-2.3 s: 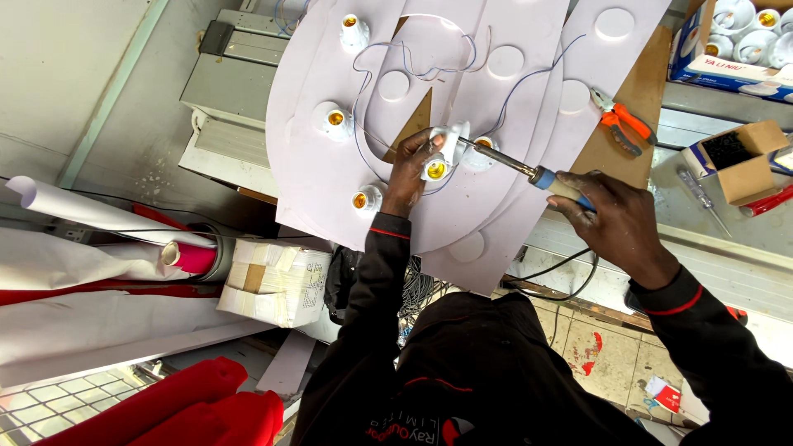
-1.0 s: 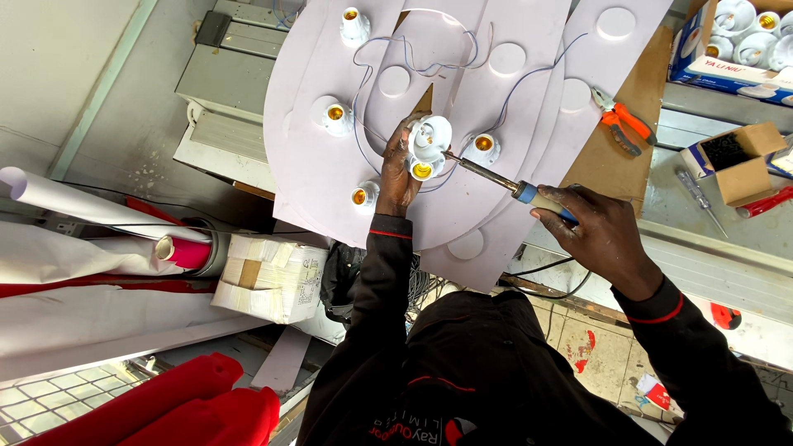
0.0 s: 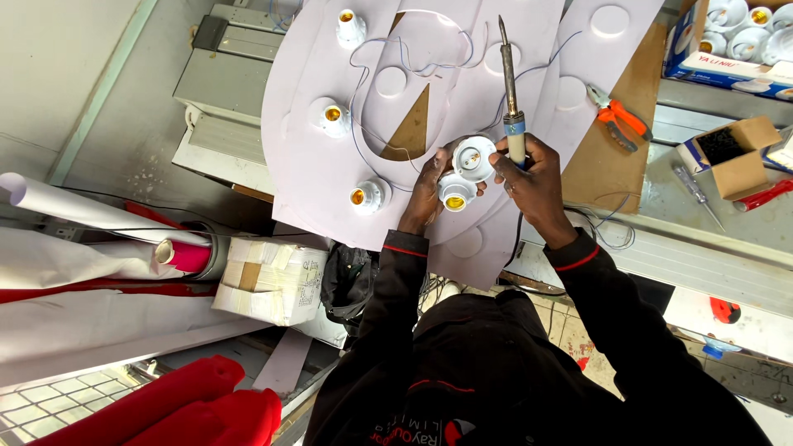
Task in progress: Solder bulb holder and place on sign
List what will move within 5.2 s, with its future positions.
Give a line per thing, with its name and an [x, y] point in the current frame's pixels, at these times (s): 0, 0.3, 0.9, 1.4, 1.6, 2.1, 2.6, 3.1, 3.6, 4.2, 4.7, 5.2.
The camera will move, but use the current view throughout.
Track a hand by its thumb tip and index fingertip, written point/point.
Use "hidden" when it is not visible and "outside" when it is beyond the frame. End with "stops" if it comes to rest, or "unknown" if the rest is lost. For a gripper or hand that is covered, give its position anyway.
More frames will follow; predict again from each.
soldering iron with blue and cream handle: [514, 121] [506, 126] [491, 175] [488, 176] [492, 176] [499, 177] [501, 182] [510, 172] [551, 159] [545, 157] [508, 140] [521, 140]
white bulb holder with brass socket: [473, 157] [467, 165] [419, 143] [419, 144] [421, 144] [425, 143] [428, 142] [431, 122] [461, 78] [469, 105] stops
white bulb holder with brass socket: [456, 193] [461, 199] [437, 171] [435, 171] [437, 170] [441, 171] [441, 170] hidden hidden hidden [452, 164] [470, 171]
left hand: [446, 162]/[466, 143] [479, 176]/[479, 148] [428, 144]/[417, 131] [428, 141]/[417, 130] [429, 142]/[418, 131] [428, 144]/[420, 131] [429, 145]/[421, 130] [432, 130]/[423, 103] [453, 101]/[448, 66] [453, 137]/[466, 80] [433, 140]/[451, 138] [447, 180]/[470, 144]
right hand: [491, 157]/[496, 152] [490, 154]/[495, 150] [506, 197]/[504, 174] [507, 200]/[502, 180] [508, 200]/[506, 179] [515, 200]/[512, 180] [518, 203]/[515, 188] [517, 197]/[522, 180] [549, 186]/[556, 175] [545, 182]/[553, 168] [478, 182]/[495, 154] [491, 173]/[502, 153]

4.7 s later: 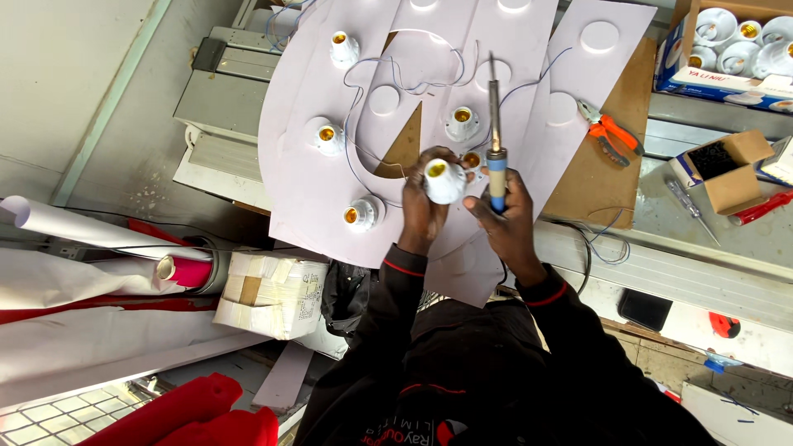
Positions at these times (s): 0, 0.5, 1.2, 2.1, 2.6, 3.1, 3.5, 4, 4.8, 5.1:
soldering iron with blue and cream handle: [497, 157] [509, 158] [449, 201] [450, 200] [451, 201] [450, 200] [448, 203] [451, 199] [447, 200] [451, 194]
white bulb holder with brass socket: [444, 181] [459, 190] [380, 159] [375, 153] [374, 153] [374, 151] [373, 150] [376, 144] stops
left hand: [424, 157]/[442, 155] [434, 200]/[458, 162] [358, 147]/[385, 141] [352, 141]/[373, 132] [355, 141]/[369, 134] [355, 141]/[363, 131] [353, 140]/[363, 128] [359, 136]/[369, 124] [361, 134]/[376, 125] [355, 133]/[368, 125]
right hand: [468, 199]/[485, 171] [479, 192]/[491, 171] [463, 227]/[463, 206] [463, 222]/[465, 204] [465, 223]/[465, 205] [462, 221]/[467, 204] [462, 222]/[466, 210] [469, 213]/[457, 218] [469, 210]/[460, 229] [456, 214]/[467, 198]

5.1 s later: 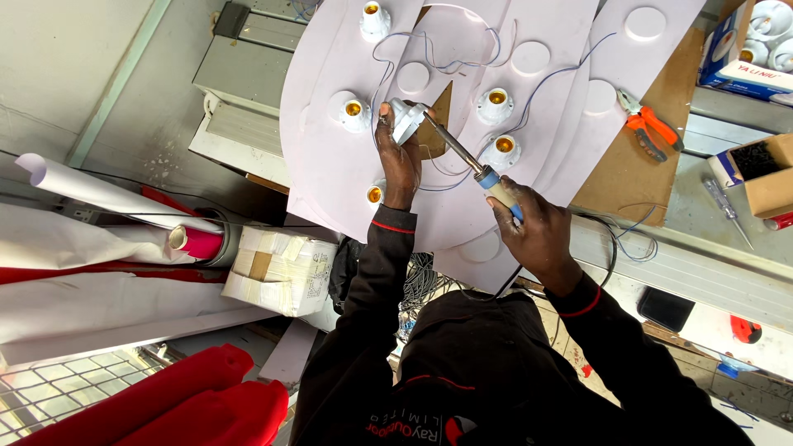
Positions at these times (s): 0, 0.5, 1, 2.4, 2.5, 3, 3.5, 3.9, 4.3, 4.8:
soldering iron with blue and cream handle: [487, 177] [485, 183] [484, 189] [522, 135] [527, 128] [519, 132] [495, 176] [485, 178] stops
white bulb holder with brass socket: [405, 120] [410, 120] [413, 120] [474, 158] [484, 161] [470, 160] [416, 127] [411, 131] [413, 130] [415, 125]
left hand: [389, 108]/[402, 101] [394, 114]/[409, 104] [397, 109]/[407, 98] [444, 130]/[473, 136] [455, 134]/[480, 132] [464, 136]/[481, 137] [395, 106]/[412, 108] [385, 112]/[411, 110] [387, 110]/[414, 107] [389, 104]/[407, 102]
right hand: [490, 199]/[504, 183] [507, 194]/[494, 214] [505, 194]/[493, 220] [493, 166]/[508, 153] [500, 158]/[517, 147] [496, 164]/[517, 138] [510, 205]/[512, 183] [502, 208]/[502, 187] stops

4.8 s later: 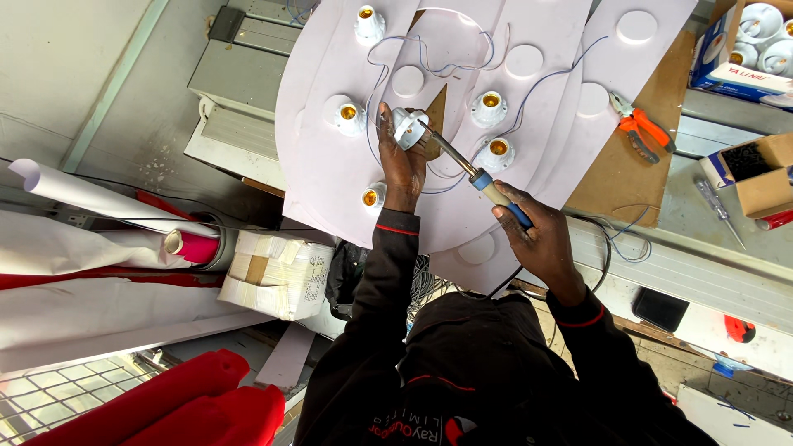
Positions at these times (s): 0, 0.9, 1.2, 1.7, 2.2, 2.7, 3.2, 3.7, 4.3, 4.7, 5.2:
soldering iron with blue and cream handle: [481, 180] [481, 185] [479, 189] [479, 189] [481, 187] [480, 184] [478, 189] [477, 191] [518, 153] [496, 119] [514, 116]
white bulb holder with brass socket: [409, 128] [411, 124] [411, 126] [414, 126] [414, 125] [410, 121] [413, 119] [413, 125] [396, 124] [438, 144] [460, 157]
left hand: [383, 108]/[401, 105] [400, 104]/[408, 101] [401, 106]/[402, 103] [402, 108]/[409, 109] [406, 118]/[397, 101] [399, 117]/[396, 99] [410, 117]/[402, 98] [403, 129]/[391, 106] [374, 98]/[402, 106] [421, 120]/[444, 127] [480, 180]/[471, 146]
right hand: [498, 209]/[496, 188] [497, 215]/[498, 194] [492, 220]/[494, 200] [492, 219]/[493, 201] [510, 204]/[489, 203] [491, 212]/[497, 190] [506, 208]/[483, 212] [507, 201]/[487, 208] [500, 193]/[502, 178] [471, 159]/[479, 146] [484, 155]/[497, 141]

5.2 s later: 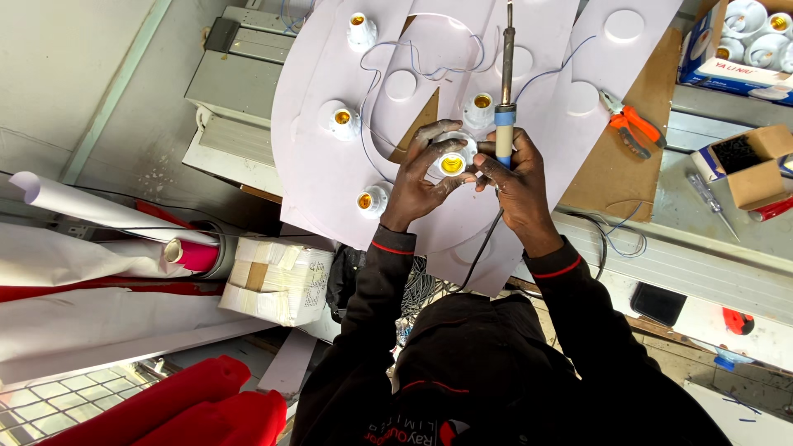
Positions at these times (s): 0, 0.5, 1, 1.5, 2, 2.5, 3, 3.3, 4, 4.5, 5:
soldering iron with blue and cream handle: [506, 114] [511, 114] [509, 126] [496, 177] [480, 196] stops
white bulb holder with brass socket: [454, 156] [457, 164] [455, 165] [409, 133] stops
left hand: [475, 178]/[464, 144] [474, 184]/[469, 144] [426, 151]/[469, 123] [380, 120]/[414, 104] [381, 117]/[413, 107] [387, 117]/[420, 111] [388, 118]/[423, 114] [387, 118]/[422, 115] [389, 118]/[421, 115] [391, 119]/[418, 112] [398, 124]/[412, 114]
right hand: [478, 154]/[490, 139] [482, 154]/[493, 140] [477, 163]/[485, 149] [503, 206]/[499, 181] [489, 219]/[493, 199] [482, 220]/[487, 201] stops

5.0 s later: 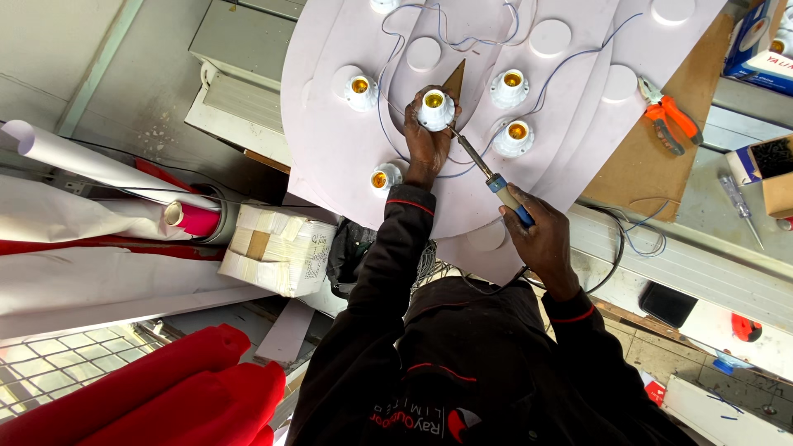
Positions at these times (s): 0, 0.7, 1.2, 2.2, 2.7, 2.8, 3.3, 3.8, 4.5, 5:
right hand: [504, 206]/[508, 188] [503, 205]/[509, 188] [504, 205]/[509, 187] [498, 207]/[505, 190] [499, 207]/[506, 190] [497, 207]/[504, 189] [494, 206]/[500, 190] [493, 207]/[498, 192] [505, 204]/[499, 196] [499, 205]/[490, 201]

